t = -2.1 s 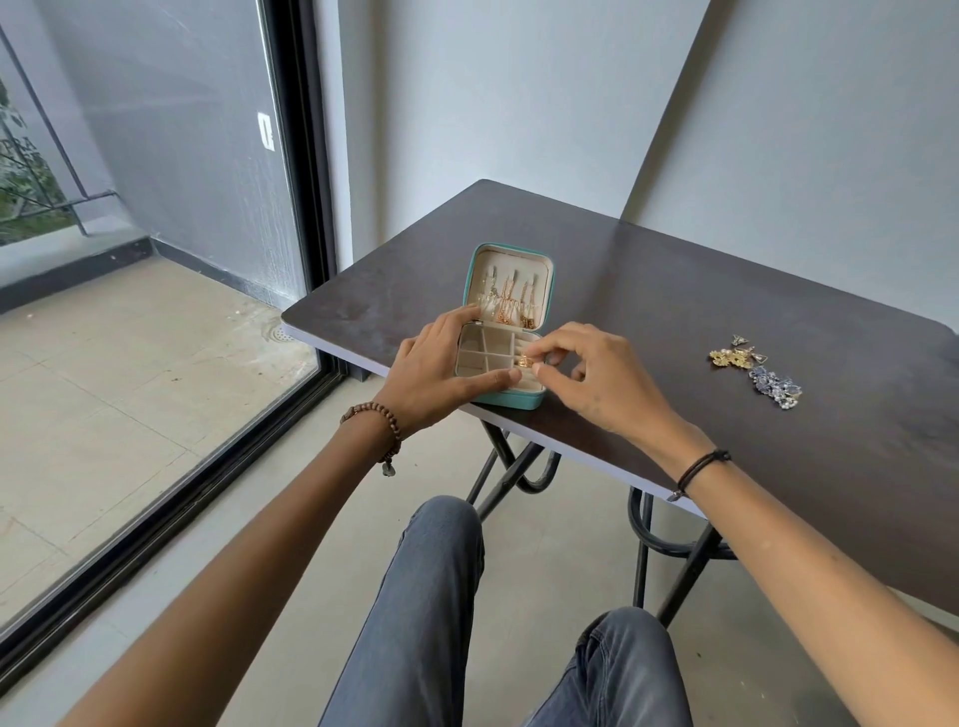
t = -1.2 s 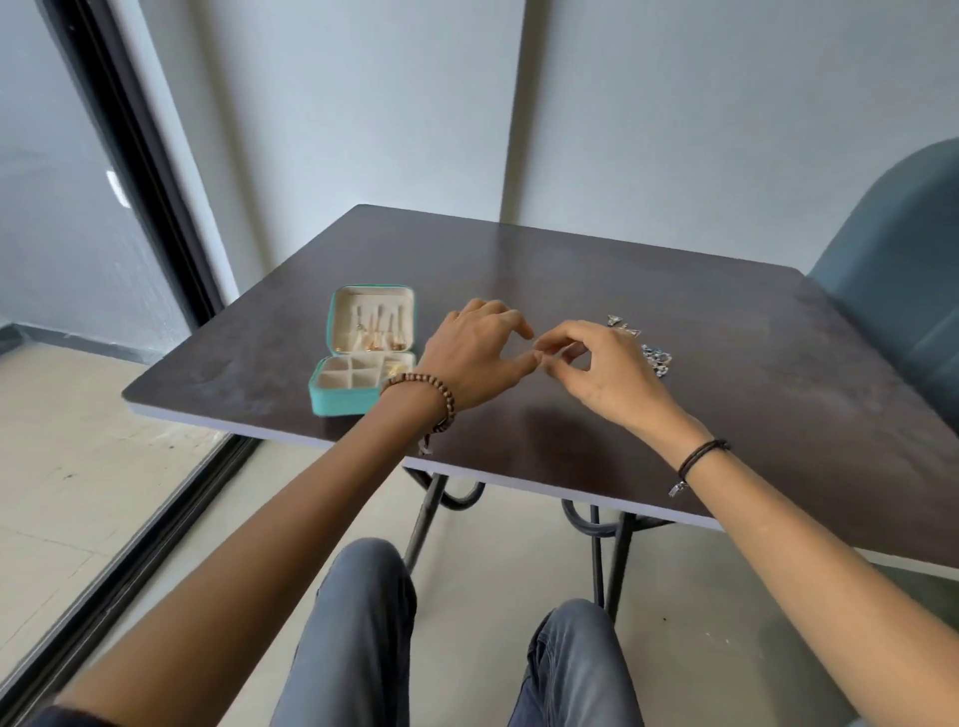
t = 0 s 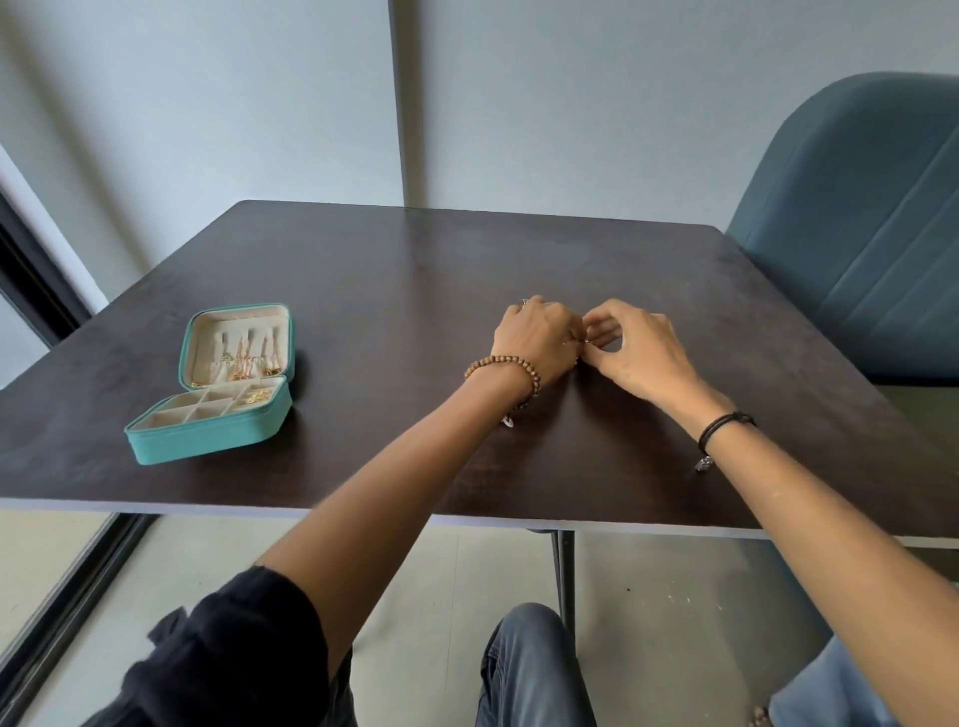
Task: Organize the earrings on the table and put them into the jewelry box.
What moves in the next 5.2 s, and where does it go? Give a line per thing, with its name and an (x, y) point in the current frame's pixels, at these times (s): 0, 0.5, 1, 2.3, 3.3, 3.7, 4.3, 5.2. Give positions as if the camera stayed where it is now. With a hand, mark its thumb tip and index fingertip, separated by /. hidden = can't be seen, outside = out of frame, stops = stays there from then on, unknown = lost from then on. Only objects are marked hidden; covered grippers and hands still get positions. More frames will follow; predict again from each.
small gold earring: hidden hidden hidden (316, 340) (226, 433) (231, 443) hidden hidden
left hand: (571, 331)/(586, 329) (563, 337)/(574, 331) (561, 335)/(569, 316) (271, 348)/(273, 347) (207, 469)/(170, 399) (207, 469)/(167, 398) (207, 468)/(170, 399) (453, 372)/(442, 336)
right hand: (582, 349)/(586, 326) (576, 356)/(579, 334) (586, 338)/(579, 325) (322, 344)/(328, 335) (239, 435)/(238, 425) (245, 443)/(236, 434) (250, 444)/(248, 435) (463, 379)/(461, 370)

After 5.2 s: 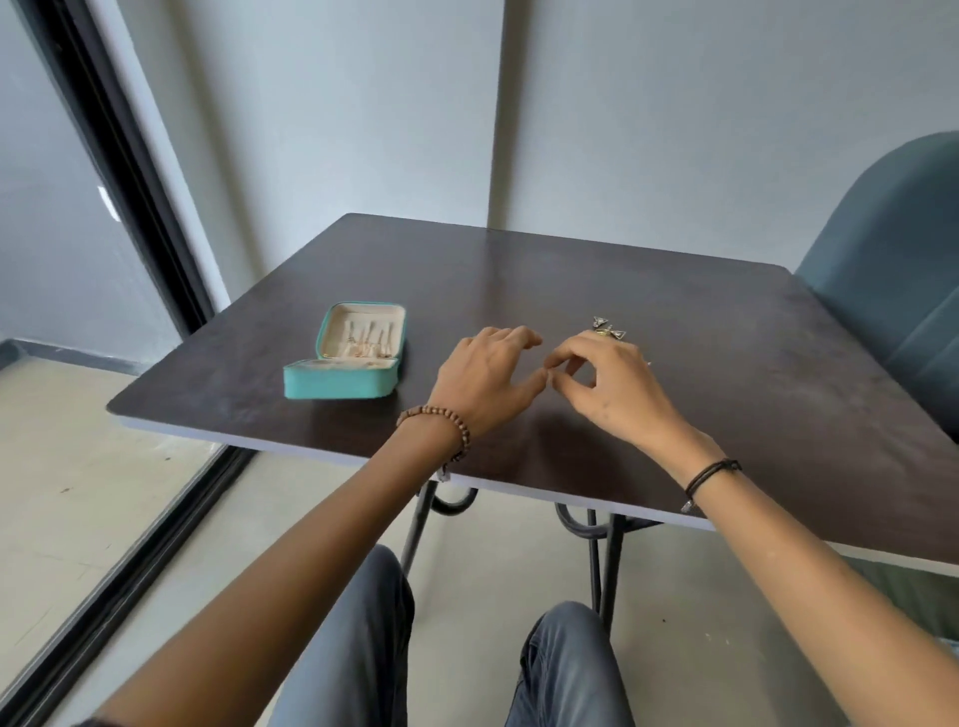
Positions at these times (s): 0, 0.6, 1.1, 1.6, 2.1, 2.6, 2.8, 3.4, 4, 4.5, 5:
small gold earring: hidden hidden (603, 328) (582, 333) (506, 323) (371, 352) (356, 368) (353, 409) (353, 415) hidden hidden
left hand: (548, 368)/(538, 338) (603, 357)/(596, 330) (594, 355)/(590, 331) (580, 334)/(582, 332) (510, 322)/(508, 329) (306, 373)/(305, 363) (320, 404)/(313, 379) (315, 411)/(309, 379) (315, 412)/(311, 379) (322, 422)/(311, 378) (340, 385)/(328, 347)
right hand: (553, 377)/(550, 369) (618, 333)/(604, 324) (610, 333)/(607, 332) (594, 331)/(585, 340) (517, 330)/(510, 316) (378, 358)/(379, 344) (364, 377)/(361, 361) (360, 417)/(353, 403) (362, 418)/(360, 405) (383, 397)/(383, 389) (390, 365)/(400, 356)

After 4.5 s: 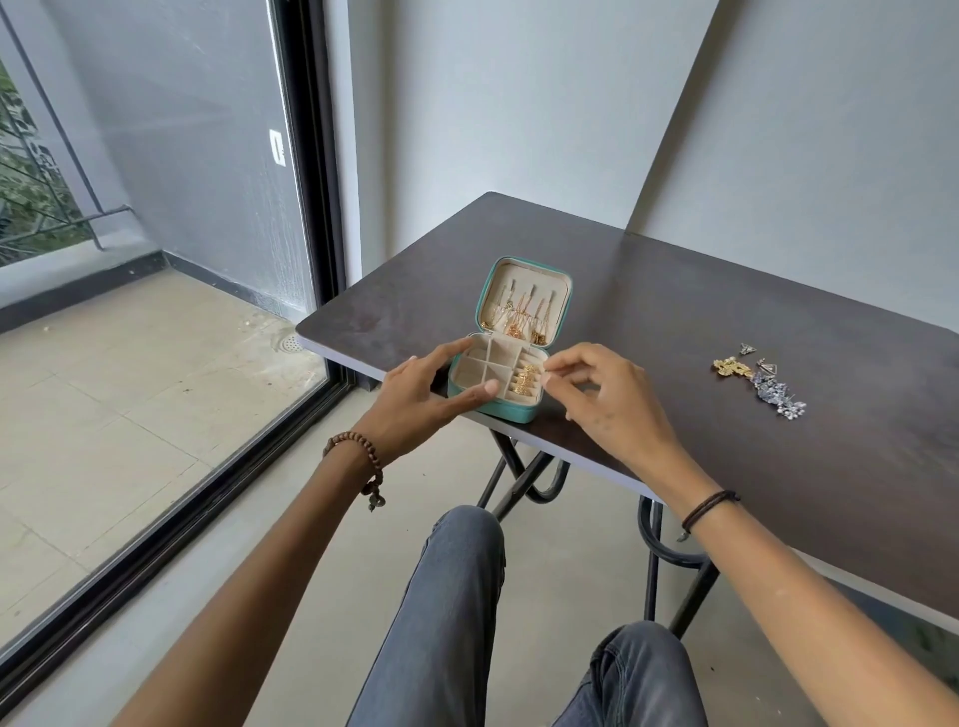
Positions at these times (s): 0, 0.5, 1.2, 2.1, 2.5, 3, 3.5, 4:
teal jewelry box: (512, 340) (518, 316) (517, 298) stops
gold bell earring: (724, 366) (724, 366) (724, 366) (719, 366) (730, 361) (734, 351) (719, 347) (687, 335)
gold bell earring: (740, 369) (740, 369) (740, 369) (737, 367) (734, 366) (747, 352) (746, 359) (704, 343)
left hand: (496, 386)/(477, 343) (514, 355)/(491, 317) (582, 338)/(576, 312) (736, 374)/(734, 363) (735, 372)/(729, 369) (743, 336)/(732, 343) (738, 319)/(728, 338) (699, 313)/(690, 317)
right hand: (547, 376)/(547, 368) (549, 347)/(554, 340) (583, 332)/(585, 332) (743, 374)/(745, 356) (745, 371)/(744, 371) (768, 351)/(763, 351) (762, 341)/(761, 344) (711, 331)/(715, 324)

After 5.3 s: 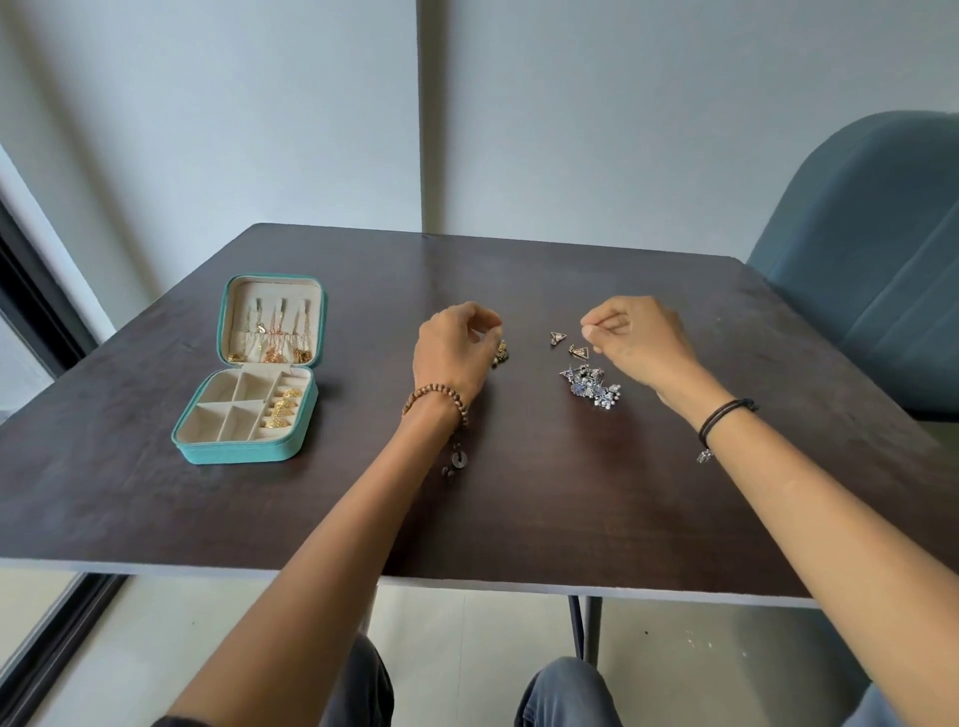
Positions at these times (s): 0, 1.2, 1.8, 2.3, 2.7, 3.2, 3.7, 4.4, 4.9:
gold bell earring: (499, 354) (462, 356) stops
triangular earring: (557, 339) hidden (524, 375) (502, 364) (482, 370) (476, 375) (452, 404) stops
triangular earring: (578, 352) (595, 345) (562, 369) (528, 375) (500, 372) (496, 381) (498, 401) (476, 406) (477, 405)
left hand: (494, 329)/(499, 327) (561, 326)/(565, 326) (531, 343)/(520, 354) (508, 350)/(502, 357) (487, 350)/(474, 365) (481, 347)/(463, 369) (455, 392)/(450, 383) (455, 383)/(450, 384) (451, 351)/(464, 338)
right hand: (589, 331)/(584, 329) (590, 330)/(590, 331) (554, 353)/(563, 350) (520, 352)/(523, 356) (499, 360)/(499, 346) (495, 364)/(499, 354) (499, 393)/(500, 381) (475, 394)/(479, 385) (513, 348)/(501, 341)

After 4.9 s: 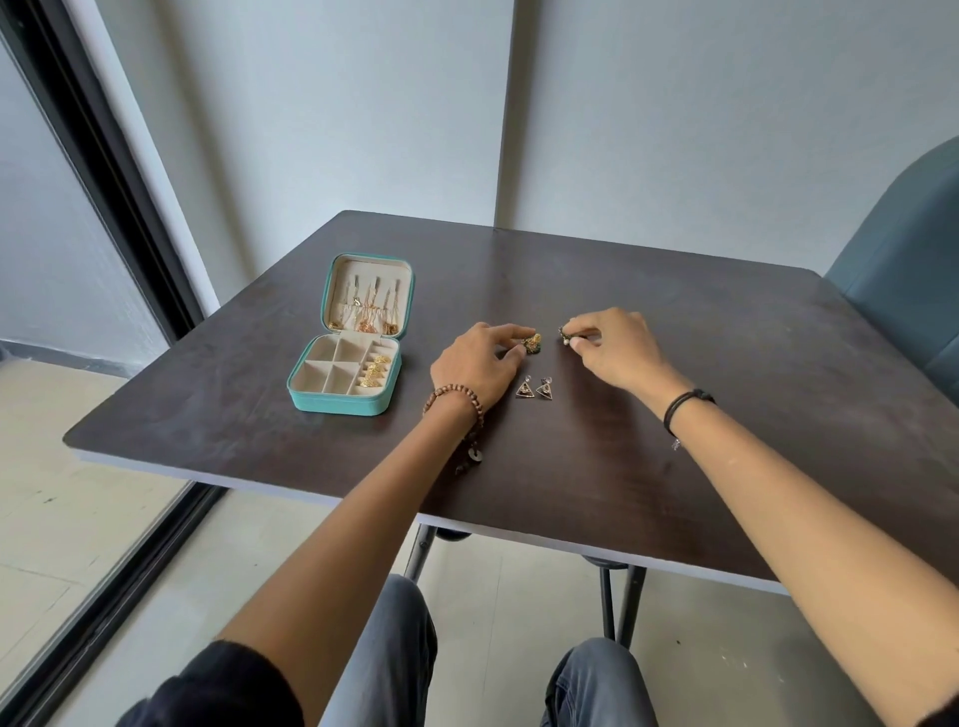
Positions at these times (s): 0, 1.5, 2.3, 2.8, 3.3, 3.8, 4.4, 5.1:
gold bell earring: (566, 337) (548, 343) stops
silver dangling earring: hidden hidden (637, 408) (641, 407) (645, 406) (650, 392) (659, 390) (634, 378)
silver dangling earring: hidden hidden (690, 405) (674, 404) (696, 410) (693, 391) (683, 384) (674, 387)
left hand: (524, 337)/(536, 326) (672, 403)/(669, 390) (620, 391)/(634, 390) (663, 375)/(674, 367) (670, 373)/(664, 373) (661, 354)/(659, 359) (675, 352)/(677, 351) (656, 347)/(655, 341)
right hand: (580, 341)/(568, 334) (686, 398)/(675, 387) (702, 388)/(693, 393) (668, 382)/(669, 387) (683, 384)/(694, 393) (701, 345)/(705, 360) (686, 334)/(694, 342) (674, 348)/(669, 338)

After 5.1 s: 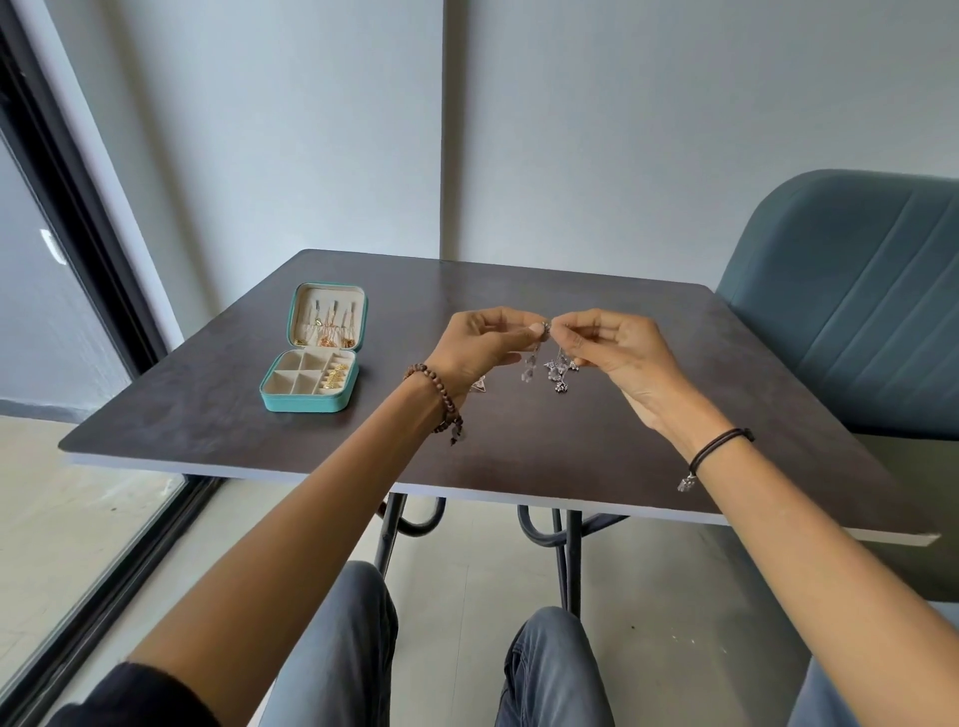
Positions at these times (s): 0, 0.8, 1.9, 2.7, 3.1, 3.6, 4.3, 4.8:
silver dangling earring: (530, 360) (467, 431) (460, 426) stops
silver dangling earring: (559, 364) (477, 431) stops
left hand: (543, 335)/(543, 332) (464, 400)/(465, 397) (456, 382)/(454, 383) (533, 351)/(551, 350) (545, 366)/(556, 364) (549, 349)/(549, 350) (578, 328)/(558, 334) (568, 321)/(549, 330)
right hand: (556, 335)/(554, 329) (482, 404)/(480, 401) (502, 392)/(496, 394) (568, 369)/(569, 364) (552, 367)/(555, 367) (585, 347)/(588, 355) (569, 329)/(574, 330) (560, 316)/(560, 330)

